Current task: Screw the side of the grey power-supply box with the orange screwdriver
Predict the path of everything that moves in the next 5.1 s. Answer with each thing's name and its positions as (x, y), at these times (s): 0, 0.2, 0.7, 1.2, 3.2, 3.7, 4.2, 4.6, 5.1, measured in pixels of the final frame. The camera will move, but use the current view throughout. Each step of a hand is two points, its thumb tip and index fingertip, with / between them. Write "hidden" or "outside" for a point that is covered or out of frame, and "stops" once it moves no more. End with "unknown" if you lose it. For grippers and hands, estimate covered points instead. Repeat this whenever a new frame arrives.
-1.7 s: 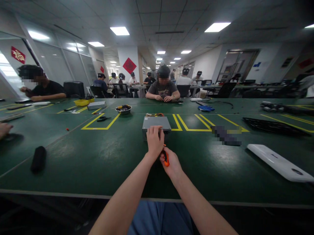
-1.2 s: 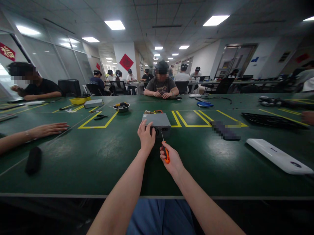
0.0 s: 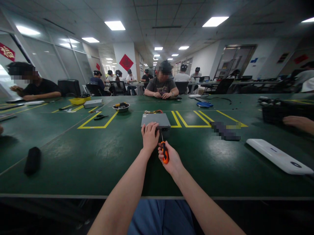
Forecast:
orange and black screwdriver: (164, 148) (164, 148) (164, 148) (163, 148) (162, 149) (161, 148) (162, 148) (169, 141) (163, 143)
right hand: (164, 143)/(162, 144) (163, 143)/(162, 145) (163, 142)/(161, 145) (163, 143)/(161, 145) (161, 139)/(158, 140) (161, 142)/(156, 142) (162, 140)/(158, 142) (166, 142)/(167, 141) (169, 149)/(163, 149)

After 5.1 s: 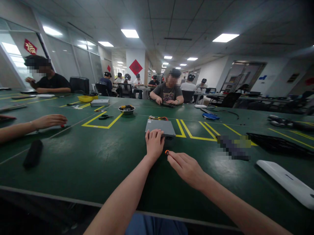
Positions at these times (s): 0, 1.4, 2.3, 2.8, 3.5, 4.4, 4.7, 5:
right hand: (173, 161)/(166, 159) (172, 169)/(168, 164) (170, 168)/(169, 165) (171, 165)/(168, 165) (173, 165)/(169, 165) (174, 164)/(170, 165) (173, 163)/(171, 163) (176, 162)/(172, 162)

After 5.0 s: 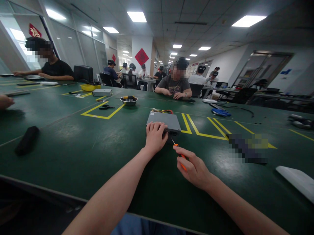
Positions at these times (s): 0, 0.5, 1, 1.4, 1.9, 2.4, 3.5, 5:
orange and black screwdriver: (177, 148) (178, 148) (177, 150) (176, 151) (179, 151) (183, 155) (186, 152) (186, 152)
right hand: (179, 161)/(176, 161) (180, 160)/(176, 160) (181, 161)/(176, 159) (179, 161)/(175, 161) (178, 160)/(179, 155) (184, 162)/(182, 160) (185, 161)/(185, 159) (183, 161)/(185, 156)

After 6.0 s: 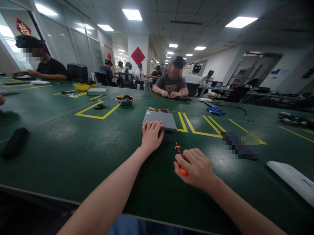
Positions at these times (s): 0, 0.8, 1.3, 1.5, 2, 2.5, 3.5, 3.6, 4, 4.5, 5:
orange and black screwdriver: (178, 151) (173, 151) (173, 150) (173, 150) (172, 150) (171, 149) stops
left hand: (162, 131)/(164, 127) (162, 132)/(163, 127) (162, 132)/(163, 127) (162, 132)/(163, 127) (162, 135)/(169, 131) (168, 141)/(173, 140) (162, 132)/(163, 127) stops
right hand: (176, 162)/(176, 158) (176, 164)/(171, 159) (175, 161)/(171, 157) (174, 163)/(170, 158) (173, 161)/(171, 158) (170, 164)/(171, 159) (170, 164)/(170, 159) (170, 163)/(170, 157) (173, 162)/(171, 159) (173, 163)/(168, 161) (173, 161)/(169, 159)

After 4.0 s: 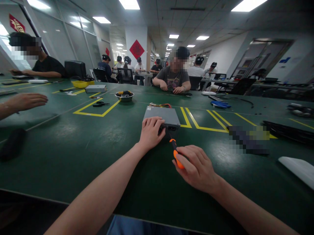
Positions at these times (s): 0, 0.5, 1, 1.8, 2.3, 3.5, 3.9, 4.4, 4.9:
orange and black screwdriver: (175, 146) (175, 146) (174, 145) (175, 146) (186, 145) (187, 146) stops
right hand: (177, 161)/(175, 159) (177, 162)/(172, 160) (177, 160)/(173, 158) (179, 159)/(174, 157) (188, 158)/(186, 157) (189, 158)/(188, 156) (189, 157)/(187, 151) (187, 157)/(186, 151) (185, 157)/(186, 151)

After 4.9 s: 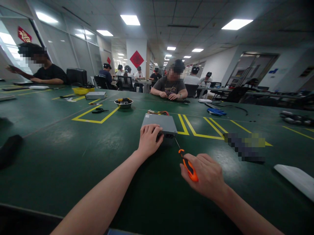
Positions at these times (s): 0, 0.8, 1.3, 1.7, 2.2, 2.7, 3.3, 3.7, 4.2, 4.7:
orange and black screwdriver: (184, 157) (183, 156) (183, 157) (183, 157) (182, 157) (183, 156) (176, 158) (175, 155) (173, 156) (171, 155)
right hand: (182, 165)/(183, 159) (183, 166)/(182, 163) (183, 166)/(181, 163) (181, 166)/(181, 158) (180, 166)/(181, 159) (179, 167)/(180, 158) (179, 170)/(177, 167) (177, 167)/(174, 162) (170, 174)/(172, 162) (169, 174)/(168, 165)

